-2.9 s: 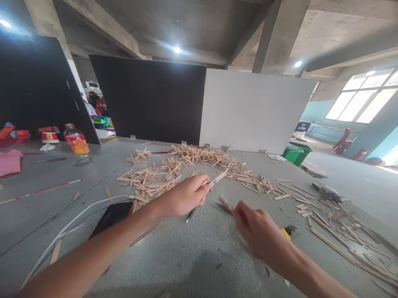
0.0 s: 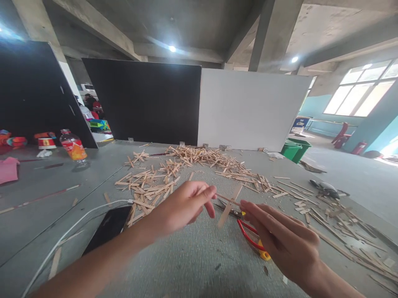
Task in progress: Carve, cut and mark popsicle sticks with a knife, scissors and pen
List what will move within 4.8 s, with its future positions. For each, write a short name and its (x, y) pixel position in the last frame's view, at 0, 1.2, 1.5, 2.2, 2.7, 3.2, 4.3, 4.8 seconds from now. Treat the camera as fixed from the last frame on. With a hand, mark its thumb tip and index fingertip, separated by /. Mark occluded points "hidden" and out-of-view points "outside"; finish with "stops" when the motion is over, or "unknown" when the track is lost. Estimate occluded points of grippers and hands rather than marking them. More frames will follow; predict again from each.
wooden popsicle stick: (229, 207) (228, 216) (228, 220) (231, 217) (231, 218) (231, 220) (233, 220) (233, 216)
wooden popsicle stick: (229, 200) (224, 213) (226, 217) (224, 212) (224, 212) (225, 213) (229, 210) (224, 205)
wooden popsicle stick: hidden (206, 202) (207, 200) (209, 206) (207, 204) (206, 206) (211, 212) (210, 209)
left hand: (221, 187)/(218, 205) (239, 221)/(235, 191) (240, 231)/(235, 196) (248, 233)/(238, 200) (241, 231)/(235, 191) (241, 233)/(234, 191) (242, 229)/(233, 221) (247, 220)/(231, 204)
right hand: (257, 215)/(243, 205) (249, 219)/(237, 217) (250, 223)/(236, 220) (248, 221)/(237, 221) (248, 217)/(235, 214) (248, 220)/(236, 218) (235, 223)/(235, 240) (245, 221)/(234, 222)

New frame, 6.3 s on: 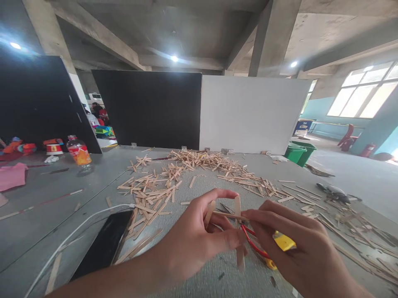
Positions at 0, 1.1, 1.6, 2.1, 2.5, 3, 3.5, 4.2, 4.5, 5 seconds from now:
wooden popsicle stick: (239, 230) (221, 201) (239, 228) (219, 202) (210, 188) (232, 214) (236, 222) (240, 236) (240, 237) (226, 238)
wooden popsicle stick: (231, 216) (219, 191) (237, 217) (218, 193) (208, 177) (232, 199) (236, 207) (239, 216) (238, 217) (238, 220)
wooden popsicle stick: (209, 215) (195, 203) (214, 262) (226, 253) (237, 221) (268, 197) (270, 206) (272, 216) (270, 220) (252, 229)
left hand: (251, 237)/(234, 198) (227, 196)/(212, 182) (247, 225)/(229, 204) (225, 196)/(214, 184) (217, 184)/(205, 175) (240, 211)/(225, 197) (248, 220)/(234, 206) (257, 235)/(246, 222) (256, 238)/(242, 221) (239, 206)/(235, 236)
right hand: (256, 221)/(240, 223) (260, 242)/(244, 237) unknown

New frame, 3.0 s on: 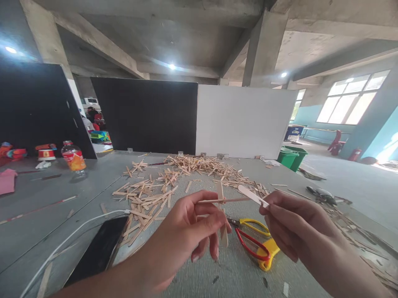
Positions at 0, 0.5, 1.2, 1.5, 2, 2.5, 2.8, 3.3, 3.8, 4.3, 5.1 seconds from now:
wooden popsicle stick: (224, 214) (227, 221) (231, 233) (230, 234) (218, 235) (220, 240) (220, 240) (220, 239) (222, 247) (225, 250) (219, 247)
wooden popsicle stick: (224, 200) (228, 207) (230, 215) (229, 216) (229, 219) hidden hidden hidden hidden (241, 232) (239, 231)
wooden popsicle stick: (256, 198) (257, 205) (258, 214) (257, 218) (242, 227) (245, 233) (242, 231) (243, 228) (244, 237) (230, 229) (227, 227)
left hand: (230, 210)/(218, 199) (237, 217)/(227, 207) (244, 230)/(237, 221) (243, 233)/(234, 221) (229, 206)/(227, 234) (242, 219)/(228, 242) (240, 217)/(228, 240) (238, 217)/(225, 242) (242, 227)/(232, 249) (238, 219)/(236, 245) (227, 218)/(228, 243)
right hand: (268, 205)/(265, 219) (268, 209)/(259, 232) (263, 210)/(255, 228) (265, 210)/(257, 225) (254, 215)/(242, 226) (255, 221)/(245, 233) (249, 221)/(245, 240) (249, 225)/(244, 225) (251, 241)/(248, 249) (243, 233)/(234, 239) (237, 230)/(234, 242)

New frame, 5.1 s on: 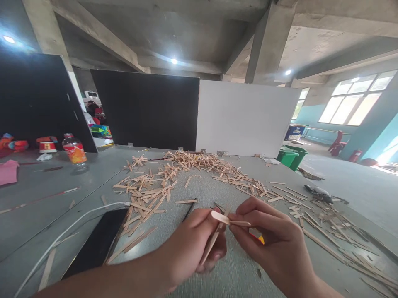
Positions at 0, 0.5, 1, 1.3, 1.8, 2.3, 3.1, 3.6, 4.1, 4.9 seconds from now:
wooden popsicle stick: (215, 237) (219, 242) (227, 211) (234, 211) (228, 219) (224, 221) (233, 222) (229, 215) (234, 216) (241, 220)
wooden popsicle stick: (235, 223) (232, 223) (241, 213) (241, 229) (234, 223) (230, 230) (242, 231) (234, 221) (239, 222) (245, 230)
wooden popsicle stick: (223, 219) (218, 217) (229, 198) (229, 213) (221, 210) (216, 217) (228, 216) (224, 210) (230, 211) (237, 225)
left hand: (224, 211)/(224, 233) (230, 205)/(226, 232) (229, 210)/(226, 189) (239, 216)/(244, 205) (230, 211)/(240, 217) (233, 216)/(237, 217) (244, 216)/(259, 261) (231, 207)/(228, 209) (246, 223)/(244, 245) (249, 229)/(234, 263)
right hand: (232, 221)/(230, 232) (228, 226)/(222, 221) (238, 209)/(240, 216) (233, 219)/(239, 232) (233, 217)/(233, 223) (230, 224)/(234, 233) (238, 225)/(244, 238) (234, 217)/(240, 230) (239, 214)/(240, 226) (244, 226)/(239, 236)

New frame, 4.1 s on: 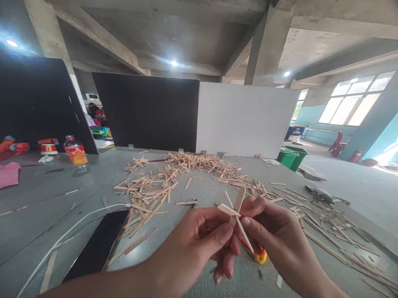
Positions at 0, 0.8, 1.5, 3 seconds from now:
wooden popsicle stick: (234, 216) (241, 220) (241, 219) (244, 219)
wooden popsicle stick: (239, 222) (245, 230) (245, 226) (250, 210)
wooden popsicle stick: (230, 211) (237, 225) (236, 219) (236, 219)
left hand: (246, 223)/(244, 245) (249, 228)/(235, 263) (251, 229)/(249, 256) (229, 217)/(227, 191)
right hand: (239, 214)/(241, 226) (244, 226)/(240, 236) (240, 220)/(239, 232) (247, 203)/(241, 219)

